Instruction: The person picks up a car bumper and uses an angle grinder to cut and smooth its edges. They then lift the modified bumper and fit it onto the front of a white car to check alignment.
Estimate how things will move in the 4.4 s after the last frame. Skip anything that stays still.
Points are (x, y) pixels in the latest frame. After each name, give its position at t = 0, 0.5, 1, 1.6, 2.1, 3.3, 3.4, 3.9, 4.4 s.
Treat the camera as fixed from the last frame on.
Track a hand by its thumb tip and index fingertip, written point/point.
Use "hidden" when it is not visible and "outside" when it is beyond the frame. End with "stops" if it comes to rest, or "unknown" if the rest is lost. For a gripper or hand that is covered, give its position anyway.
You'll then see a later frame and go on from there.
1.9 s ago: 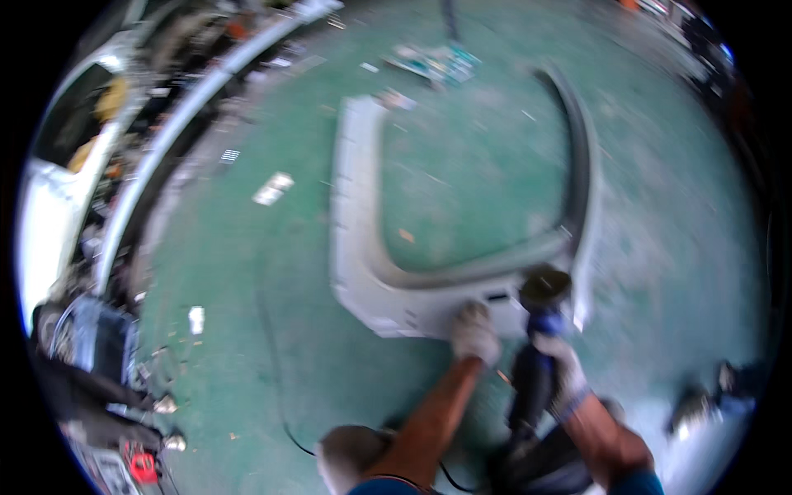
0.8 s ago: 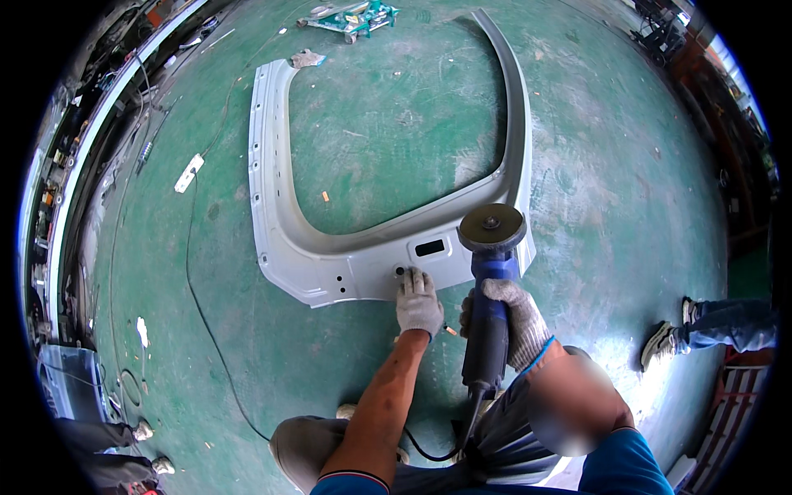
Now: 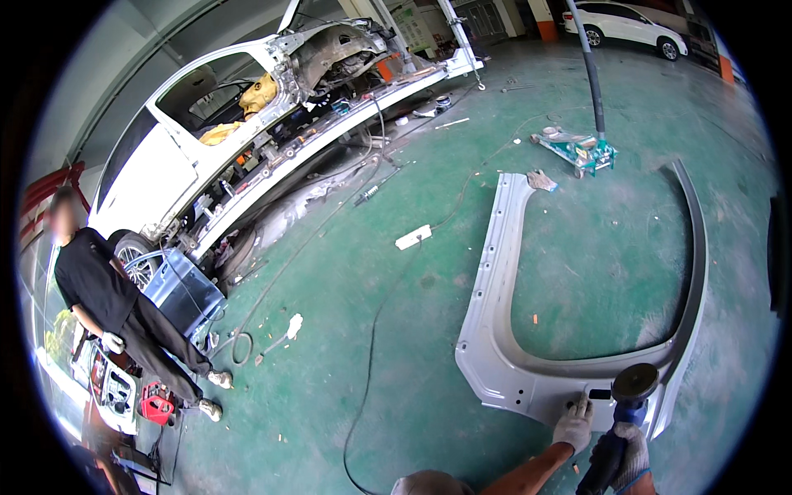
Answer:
right hand: (622, 428)/(610, 437) (619, 427)/(606, 436) (619, 428)/(607, 439) (617, 429)/(604, 438) (616, 429)/(603, 438) (612, 431)/(599, 440) stops

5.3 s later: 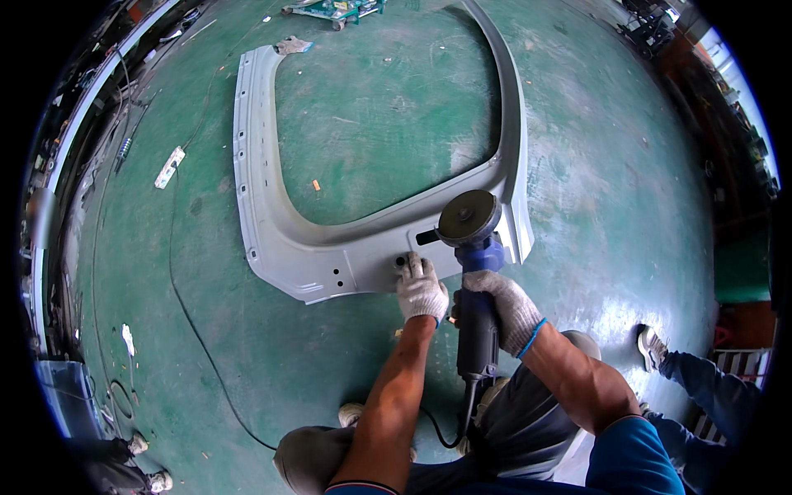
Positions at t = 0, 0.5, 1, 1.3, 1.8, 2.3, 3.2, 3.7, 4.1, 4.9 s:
blue corded angle grinder: (478, 280) (480, 280) (476, 278) (486, 276) (502, 272) (505, 275) (500, 269) (499, 269) (510, 272) (490, 291)
right hand: (471, 277)/(464, 284) (474, 278)/(468, 284) (472, 278)/(464, 285) (481, 276)/(474, 282) (500, 267)/(489, 274) (502, 269)/(490, 279) (502, 268)/(486, 286) (501, 269)/(485, 288) (503, 274)/(487, 291) (486, 299)/(479, 300)

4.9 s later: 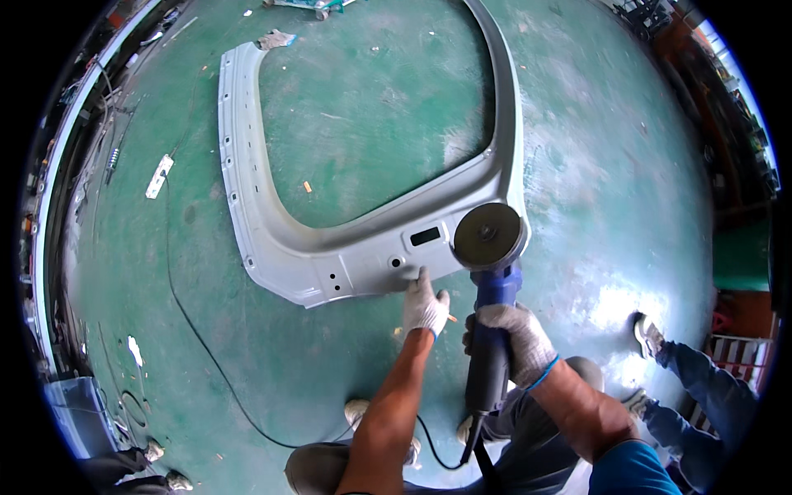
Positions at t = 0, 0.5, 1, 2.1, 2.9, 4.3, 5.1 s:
blue corded angle grinder: (493, 303) (487, 406) (488, 403) (538, 344) (522, 336) (469, 275) (464, 275)
left hand: (447, 292)/(427, 269) (461, 476)/(462, 480) (422, 415)/(424, 408) (472, 345)/(454, 337) (566, 419)/(544, 405) (476, 265)/(471, 285) (473, 264)/(467, 283)
right hand: (489, 312)/(482, 310) (472, 416)/(478, 405) (476, 411)/(476, 414) (522, 359)/(534, 359) (508, 340)/(512, 336) (467, 285)/(473, 279) (462, 284)/(469, 278)

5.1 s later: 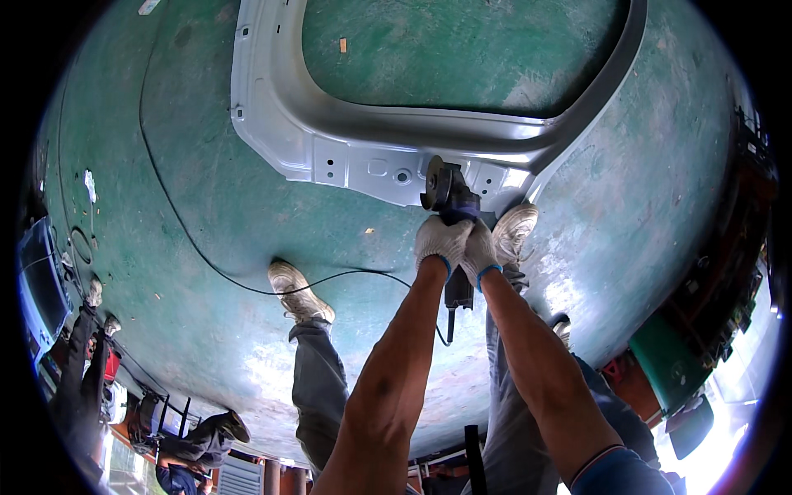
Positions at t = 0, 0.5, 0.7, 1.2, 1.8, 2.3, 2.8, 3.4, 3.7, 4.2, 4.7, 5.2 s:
blue corded angle grinder: (454, 220) (455, 219) (455, 218) (455, 218) (453, 220) (451, 221) (452, 222) (448, 225) (447, 227) (448, 231) (447, 234) (442, 277)
left hand: (469, 223)/(452, 228) (468, 221)/(451, 226) (470, 220)/(452, 225) (466, 221)/(450, 225) (465, 224)/(451, 227) (463, 226)/(449, 229) (461, 229)/(447, 232) (458, 232)/(446, 238) (458, 234)/(446, 240) (456, 237)/(444, 241) (454, 240)/(442, 246) (447, 275)/(438, 285)
right hand: (448, 228)/(456, 221) (446, 226)/(456, 222) (447, 226)/(459, 221) (446, 224)/(453, 219) (445, 228)/(452, 222) (442, 233)/(451, 226) (441, 234)/(451, 228) (438, 238)/(447, 233) (437, 241)/(450, 235) (436, 244)/(450, 238) (437, 246)/(449, 239) (435, 287)/(448, 286)

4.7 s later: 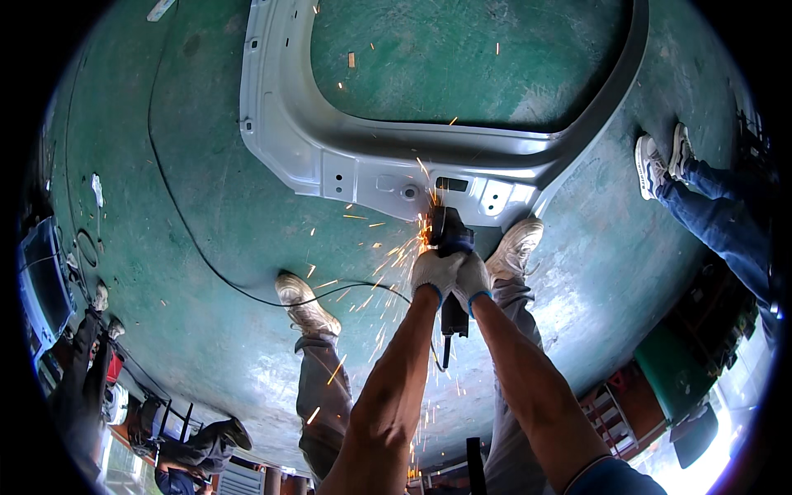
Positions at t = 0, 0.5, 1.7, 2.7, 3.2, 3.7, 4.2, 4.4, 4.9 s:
blue corded angle grinder: (453, 249) (447, 291) (459, 230) (457, 227) (458, 226) stops
left hand: (460, 255)/(448, 260) (453, 289)/(443, 299) (474, 237)/(464, 236) (471, 233)/(461, 235) (472, 234)/(461, 234) (470, 233)/(462, 231) (469, 232)/(460, 233) (468, 233)/(459, 233) (471, 227)/(461, 228)
right hand: (443, 261)/(455, 253) (441, 301)/(453, 300) (452, 242)/(465, 236) (451, 240)/(463, 232) (449, 240)/(461, 230) (451, 238)/(463, 229) stops

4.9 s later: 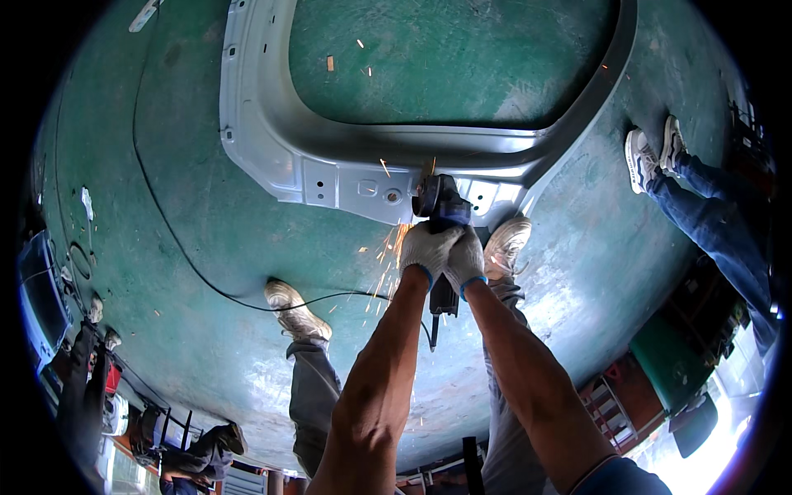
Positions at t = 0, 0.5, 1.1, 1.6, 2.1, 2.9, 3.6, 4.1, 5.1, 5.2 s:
blue corded angle grinder: (444, 223) (443, 222) (443, 219) (444, 218) (488, 309) hidden hidden (312, 118) (316, 112) (301, 106)
left hand: (457, 229)/(447, 230) (455, 230)/(448, 232) (456, 225)/(447, 227) (456, 224)/(447, 226) (434, 382)/(440, 367) (177, 416)/(188, 406) unknown
right hand: (434, 236)/(449, 228) (432, 237)/(449, 230) (433, 233)/(451, 227) (432, 233)/(450, 225) (473, 316)/(481, 302) unknown

